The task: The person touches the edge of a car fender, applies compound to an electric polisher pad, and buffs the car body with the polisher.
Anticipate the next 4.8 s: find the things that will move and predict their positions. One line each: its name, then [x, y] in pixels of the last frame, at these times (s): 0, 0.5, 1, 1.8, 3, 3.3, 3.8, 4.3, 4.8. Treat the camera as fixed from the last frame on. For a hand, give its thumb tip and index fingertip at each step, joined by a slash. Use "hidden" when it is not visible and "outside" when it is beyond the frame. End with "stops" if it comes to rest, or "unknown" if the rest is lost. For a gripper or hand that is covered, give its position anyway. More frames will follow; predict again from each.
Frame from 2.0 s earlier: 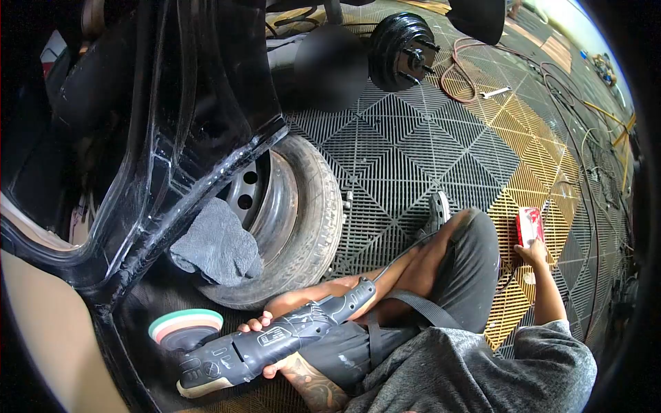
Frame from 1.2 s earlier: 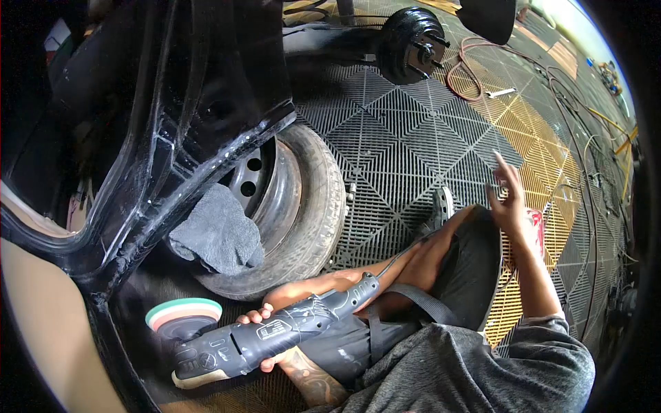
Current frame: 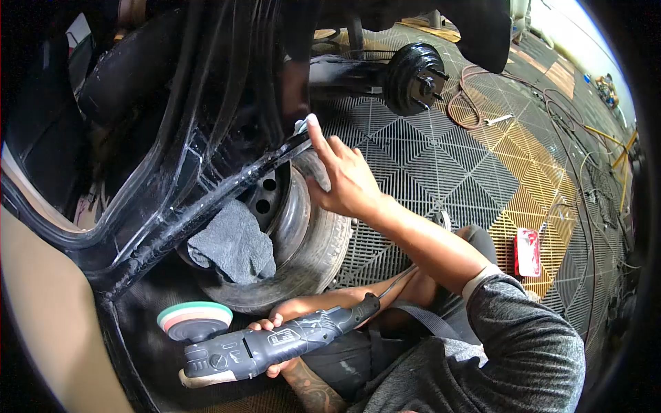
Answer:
electric polisher with foam pad: [271, 346] [270, 345] [278, 344] [213, 316] [375, 183] [372, 188] [372, 185] [369, 189] [367, 189]
left hand: [271, 378]/[251, 327] [276, 375]/[253, 326] [279, 371]/[258, 317] [278, 332]/[263, 287] [418, 197]/[390, 165] [413, 197]/[379, 165] [415, 197]/[388, 167] [412, 197]/[384, 167] [410, 197]/[382, 169]
right hand: [315, 184]/[313, 121] [316, 182]/[306, 124] [265, 301]/[236, 245] [233, 305]/[224, 313] [425, 203]/[421, 185] [420, 204]/[415, 188] stops

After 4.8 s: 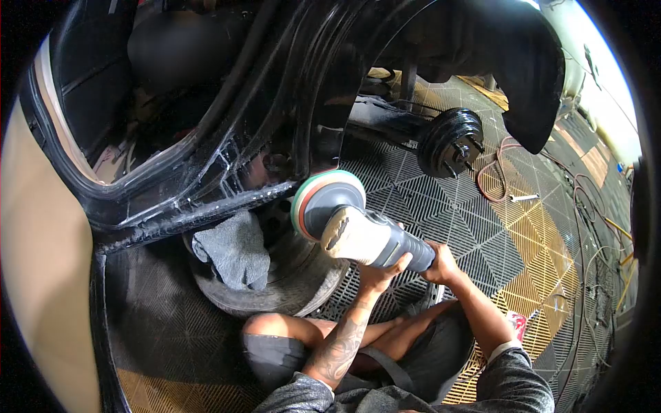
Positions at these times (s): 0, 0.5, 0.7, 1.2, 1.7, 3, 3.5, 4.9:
electric polisher with foam pad: [374, 239] [382, 237] [382, 232] [383, 205] [515, 64] [598, 64] hidden hidden
left hand: [410, 258]/[393, 226] [413, 258]/[401, 227] [415, 260]/[400, 225] [424, 245]/[410, 204] [568, 126]/[553, 107] unknown
right hand: [419, 268]/[418, 250] [419, 267]/[421, 251] [417, 265]/[419, 249] [426, 259]/[426, 239] [496, 197]/[500, 182] [596, 184]/[590, 148] [612, 170]/[592, 167] [618, 153]/[599, 157]

